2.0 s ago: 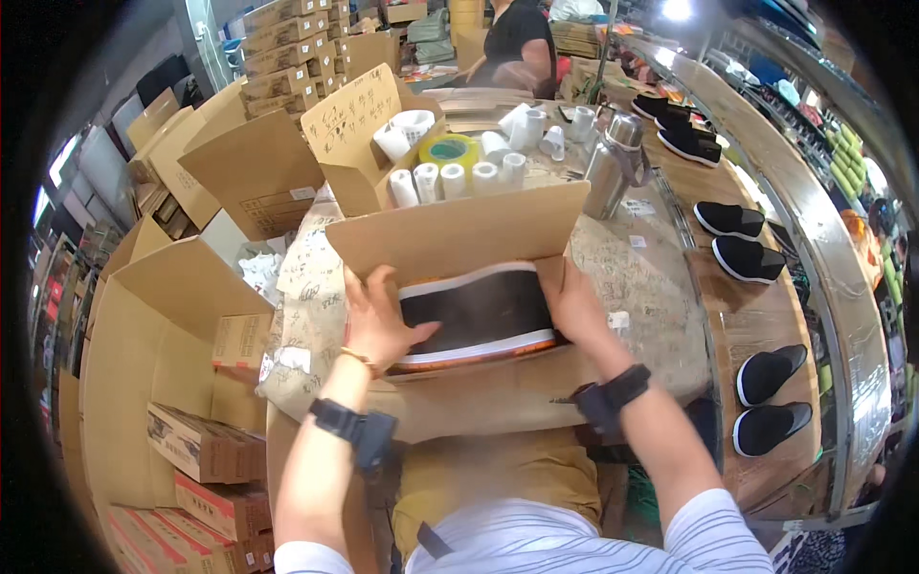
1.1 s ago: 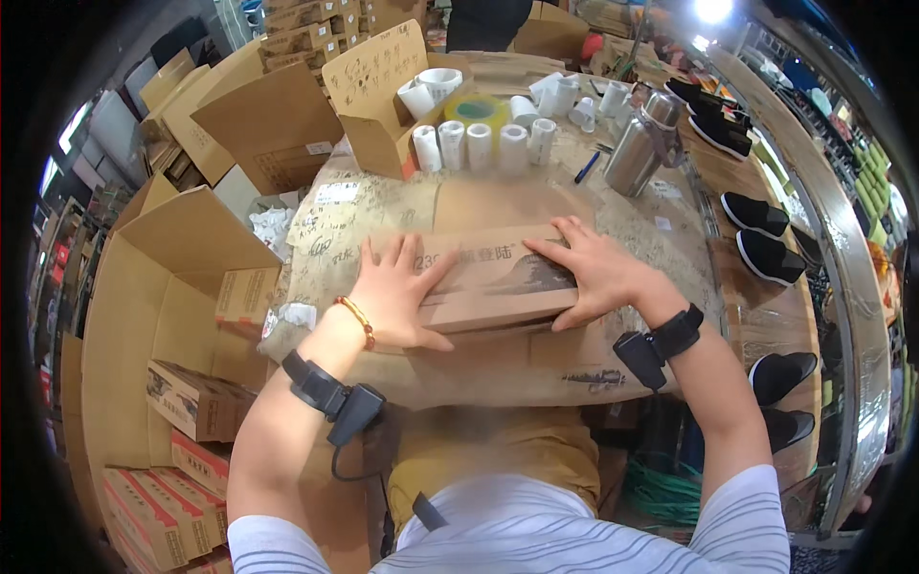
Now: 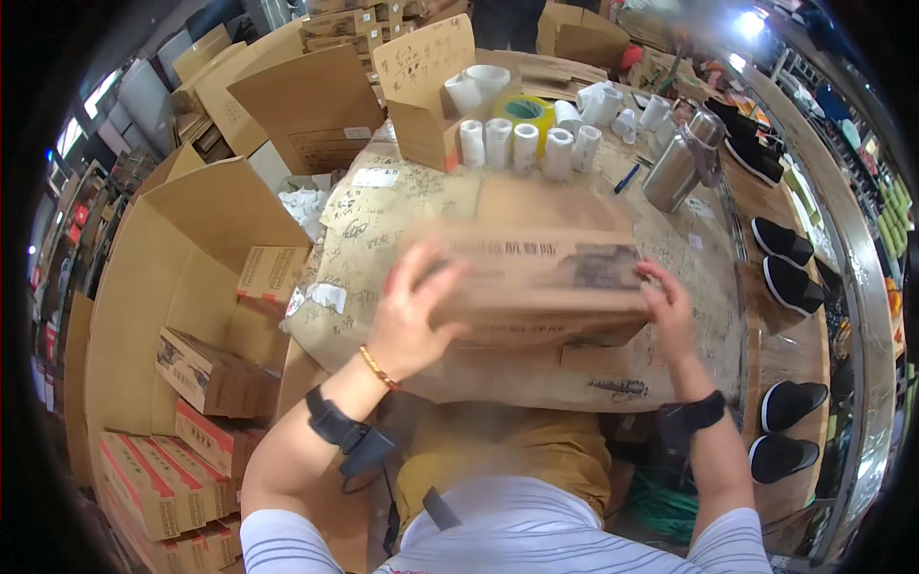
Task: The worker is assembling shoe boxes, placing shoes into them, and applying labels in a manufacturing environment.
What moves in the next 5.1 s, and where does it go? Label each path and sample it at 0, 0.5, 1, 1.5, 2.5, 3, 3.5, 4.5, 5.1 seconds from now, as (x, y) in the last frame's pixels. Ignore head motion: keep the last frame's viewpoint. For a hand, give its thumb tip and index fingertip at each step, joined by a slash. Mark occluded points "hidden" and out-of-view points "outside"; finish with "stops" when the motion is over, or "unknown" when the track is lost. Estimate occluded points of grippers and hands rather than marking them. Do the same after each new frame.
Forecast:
brown shoe box with landscape print: (534, 284) (523, 307) (457, 401) (157, 337) (196, 365) stops
brown shoe box with red stripe: (549, 205) (549, 205) (549, 205) (549, 205) (514, 276) (561, 287) (537, 244) (544, 260) (554, 283)
left hand: (465, 331)/(472, 271) (472, 287)/(451, 265) (384, 389)/(414, 378) (167, 399)/(182, 373) (388, 342)/(359, 294) (360, 328)/(341, 283) (401, 197)/(417, 183) (460, 250)/(447, 195) (487, 255)/(488, 217)
right hand: (647, 283)/(637, 269) (623, 279)/(623, 277) (667, 361)/(665, 249) (562, 283)/(566, 253) (571, 291)/(586, 266) (617, 342)/(655, 309) (705, 289)/(680, 256) (603, 251)/(618, 203) (740, 329)/(750, 324)

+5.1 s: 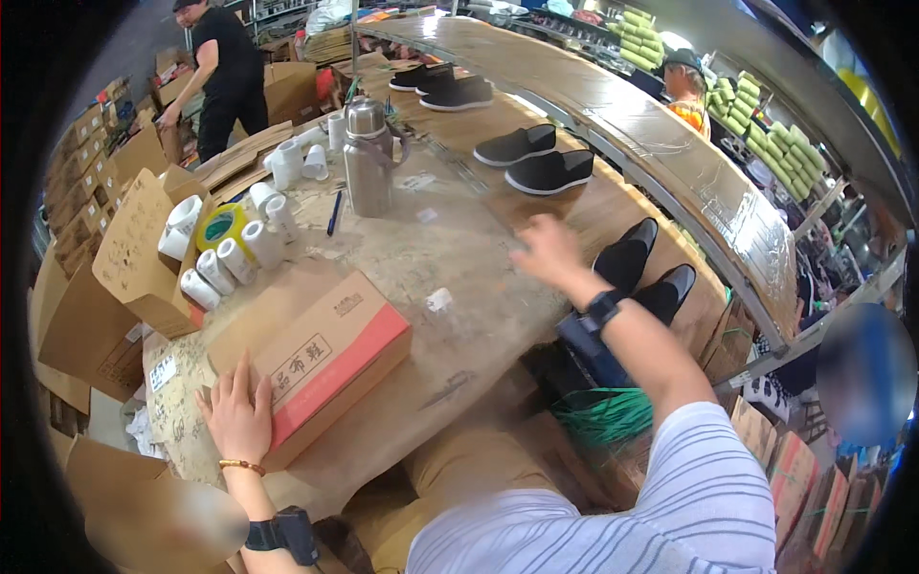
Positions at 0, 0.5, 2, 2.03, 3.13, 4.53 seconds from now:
brown shoe box with red stripe: (316, 366) (317, 366) (260, 353) (260, 353) (283, 363) hidden
black slip-on shoe with white sole: (626, 255) (596, 270) (295, 381) (295, 381) hidden hidden
black slip-on shoe with white sole: (665, 294) (622, 316) (269, 345) (269, 345) hidden hidden
left hand: (259, 384)/(237, 352) (262, 387)/(240, 356) (259, 410)/(259, 397) (229, 404)/(227, 394) (287, 422)/(250, 358) unknown
right hand: (519, 252)/(527, 239) (617, 254)/(614, 260) (326, 300)/(328, 290) (340, 274)/(343, 265) (348, 359)/(294, 322) (286, 416)/(262, 397)

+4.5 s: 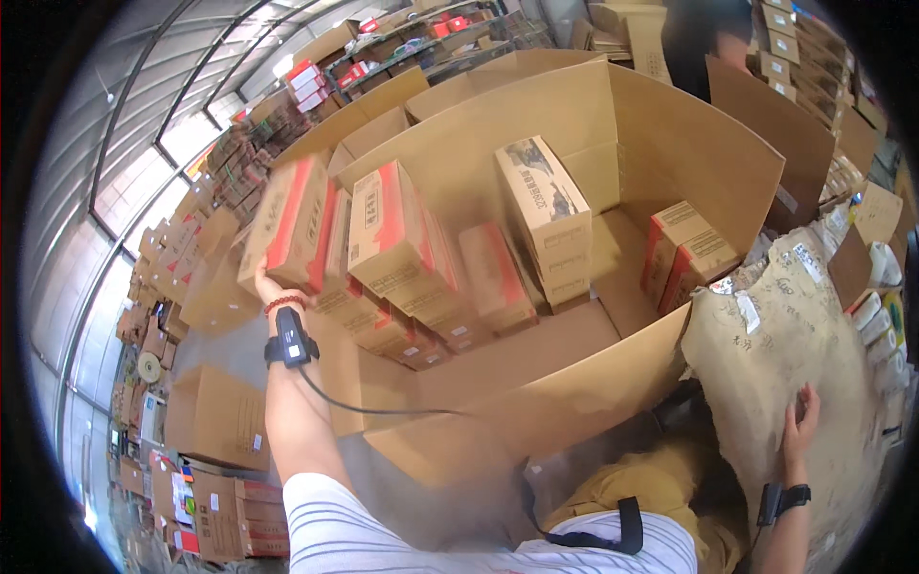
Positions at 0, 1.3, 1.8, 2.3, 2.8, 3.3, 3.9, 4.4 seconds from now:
stack of flat red-striped shoe boxes: hidden hidden hidden hidden outside hidden hidden (892, 413)
left hand: (262, 256)/(280, 247) (659, 473)/(676, 468) (650, 486)/(649, 490) (695, 498)/(713, 500) (706, 488)/(727, 492) (738, 511)/(757, 520) (725, 561)/(746, 569) (711, 557)/(741, 555)
right hand: (793, 408)/(809, 385) outside unknown

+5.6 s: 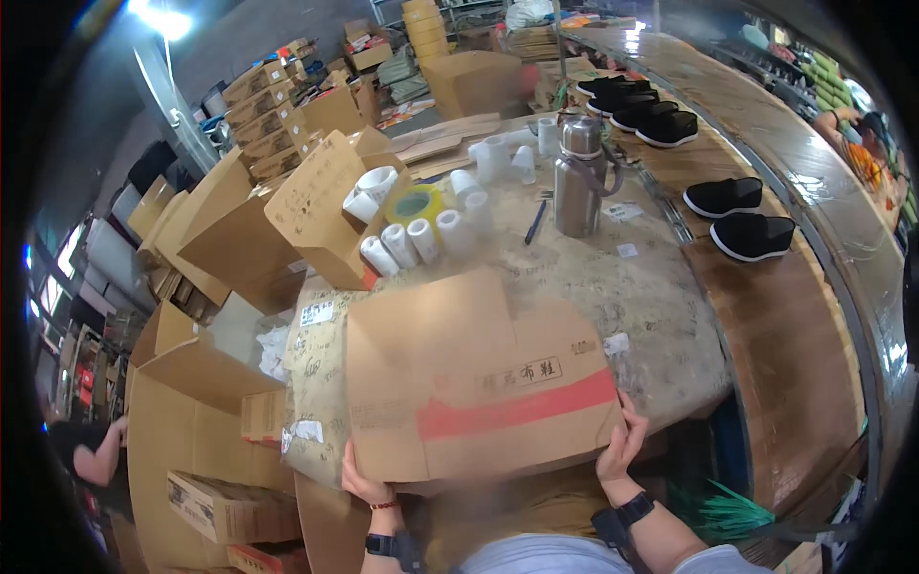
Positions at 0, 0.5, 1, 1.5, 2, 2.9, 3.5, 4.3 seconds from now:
brown shoe box with red stripe: (481, 380) (456, 359) (434, 359) (396, 336) (422, 337) (459, 334) (474, 339) (470, 345)
stack of flat red-striped shoe boxes: (481, 387) (458, 366) (483, 425) stops
black slip-on shoe with white sole: (722, 197) (722, 197) (722, 197) (722, 197) (722, 197) (722, 197) (722, 196) (667, 299)
black slip-on shoe with white sole: (751, 235) (751, 235) (751, 235) (751, 235) (751, 235) (751, 235) (743, 238) (714, 295)
left hand: (347, 455)/(353, 435) (343, 421)/(336, 410) (360, 443)/(324, 416) (287, 326)/(305, 304) (360, 349)/(331, 290) (359, 349)/(349, 302) (396, 372)/(386, 346) (408, 369)/(398, 339)
right hand: (617, 421)/(619, 409) (567, 407)/(593, 362) (562, 406)/(572, 357) (480, 329)/(457, 279) (491, 249)/(493, 246) (566, 255)/(567, 237) (730, 203)/(749, 192) (683, 300)/(693, 294)

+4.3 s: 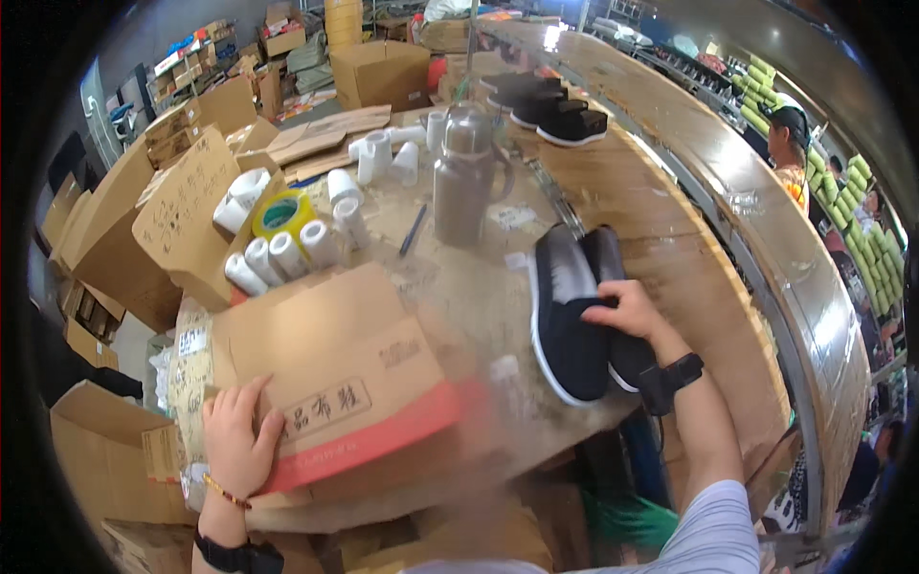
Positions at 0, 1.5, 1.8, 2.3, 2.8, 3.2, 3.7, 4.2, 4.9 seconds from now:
brown shoe box with red stripe: (337, 387) (311, 375) (311, 375) (315, 352) (341, 369) (342, 384) (356, 413) hidden (175, 470)
black slip-on shoe with white sole: (566, 316) (253, 414) (242, 507) (242, 507) (242, 507) hidden hidden hidden hidden
black slip-on shoe with white sole: (620, 309) (532, 417) (503, 384) (288, 370) (342, 407) hidden hidden hidden hidden
left hand: (277, 417)/(263, 381) (263, 436)/(227, 404) (240, 434)/(225, 412) (214, 387)/(204, 369) (235, 407)/(217, 381) (296, 455)/(280, 376) (263, 467)/(210, 431) unknown
right hand: (585, 317)/(596, 308) (525, 437)/(511, 425) (491, 425)/(488, 400) (361, 385)/(347, 367) (430, 293)/(438, 244) (419, 405)/(354, 330) (494, 349)/(470, 304) (302, 391)/(290, 348) (308, 451)/(276, 406)

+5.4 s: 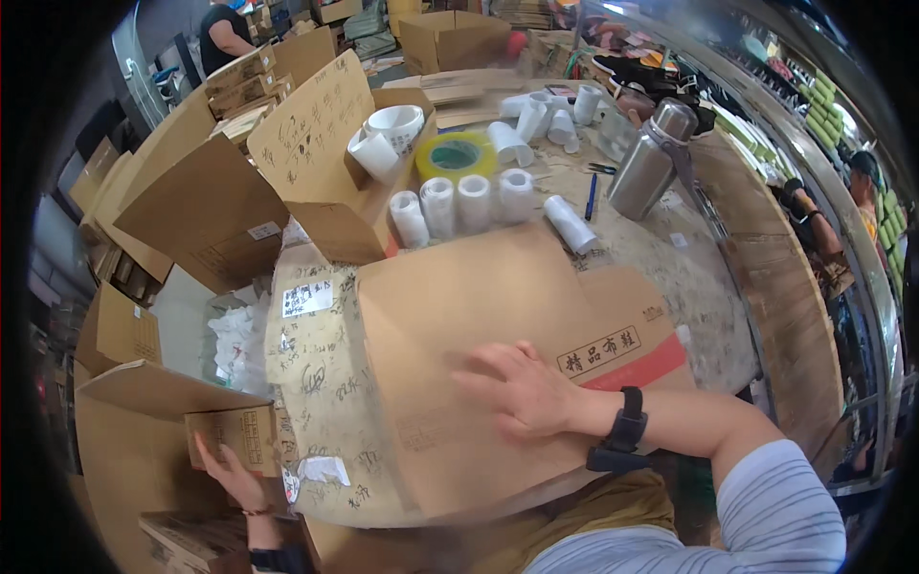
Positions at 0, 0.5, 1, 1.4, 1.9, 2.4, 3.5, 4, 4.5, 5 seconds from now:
white label roll: (569, 224) (569, 224) (557, 225) (546, 199) stops
white label roll: (515, 195) (515, 195) (515, 195) (515, 195) (503, 194) (456, 337) (453, 406) (470, 401) (466, 408) (465, 419)
small white sticker label: hidden hidden hidden hidden hidden hidden hidden (444, 323) (197, 436) (272, 457)
small white sticker label: hidden hidden hidden hidden hidden hidden hidden (459, 408) (268, 443) (234, 449)
left hand: (222, 445)/(198, 432) (457, 385)/(424, 344) (452, 384)/(420, 351) (456, 386)/(425, 351) (461, 382)/(429, 349) (458, 388)/(405, 352) (450, 418)/(423, 417) (466, 411)/(429, 394) (260, 444)/(210, 446) (238, 453)/(220, 458)
right hand: (492, 420)/(460, 376) (501, 353)/(503, 323) (576, 248)/(564, 240) (556, 174)/(543, 174) (516, 189)/(511, 171) (493, 325)/(479, 311) (474, 387)/(466, 382) (479, 403)/(474, 395) (487, 397)/(480, 385) (486, 410)/(482, 397)

